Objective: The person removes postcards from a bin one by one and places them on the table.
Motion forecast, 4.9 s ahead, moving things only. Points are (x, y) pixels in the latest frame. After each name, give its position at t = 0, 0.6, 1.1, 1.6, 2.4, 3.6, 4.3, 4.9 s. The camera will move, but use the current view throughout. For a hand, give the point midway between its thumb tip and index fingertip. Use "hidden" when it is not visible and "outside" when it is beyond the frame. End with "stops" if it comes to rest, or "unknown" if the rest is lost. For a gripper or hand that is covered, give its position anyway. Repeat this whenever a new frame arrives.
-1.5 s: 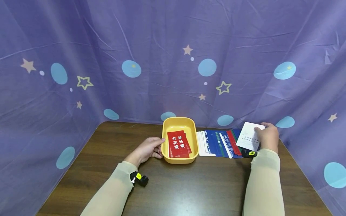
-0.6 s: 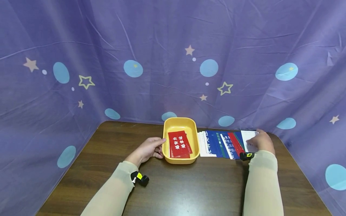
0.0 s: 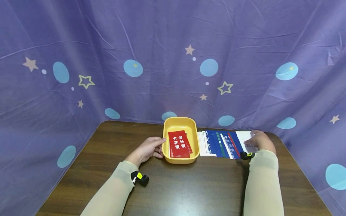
white postcard with small dark text: (247, 143) (242, 143) (238, 143) (233, 144) stops
red postcard with large white characters: (180, 143) (180, 143) (180, 143) (180, 143) (180, 143) (179, 141) (200, 124) (227, 124)
right hand: (246, 139) (237, 141) (235, 141) (217, 128) (176, 130) (179, 133) (199, 116) (227, 115)

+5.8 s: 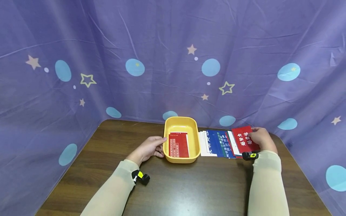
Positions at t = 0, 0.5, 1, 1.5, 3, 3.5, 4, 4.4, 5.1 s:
right hand: (246, 133) (243, 138) (241, 138) (227, 125) (173, 136) (174, 132) (174, 140) stops

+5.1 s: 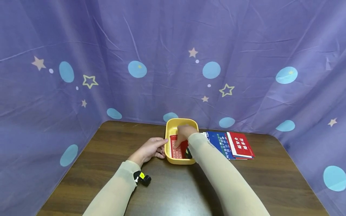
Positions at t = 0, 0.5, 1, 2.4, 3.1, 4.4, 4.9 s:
red postcard with small boxed text: (181, 147) (181, 142) (181, 135) (246, 139) (243, 143) stops
right hand: (173, 142) (178, 133) (179, 125) (246, 128) (242, 137) (209, 124) (179, 133)

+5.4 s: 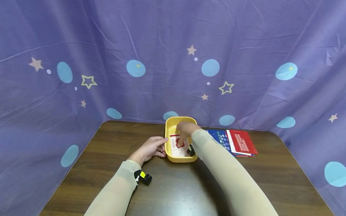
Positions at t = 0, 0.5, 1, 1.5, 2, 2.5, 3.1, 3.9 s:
white Good Luck postcard with red emblem: (181, 145) (181, 145) (182, 140) (196, 128) (234, 130) (246, 140) stops
right hand: (173, 139) (176, 140) (176, 129) (194, 119) (231, 119) (245, 130) (244, 135) (244, 135)

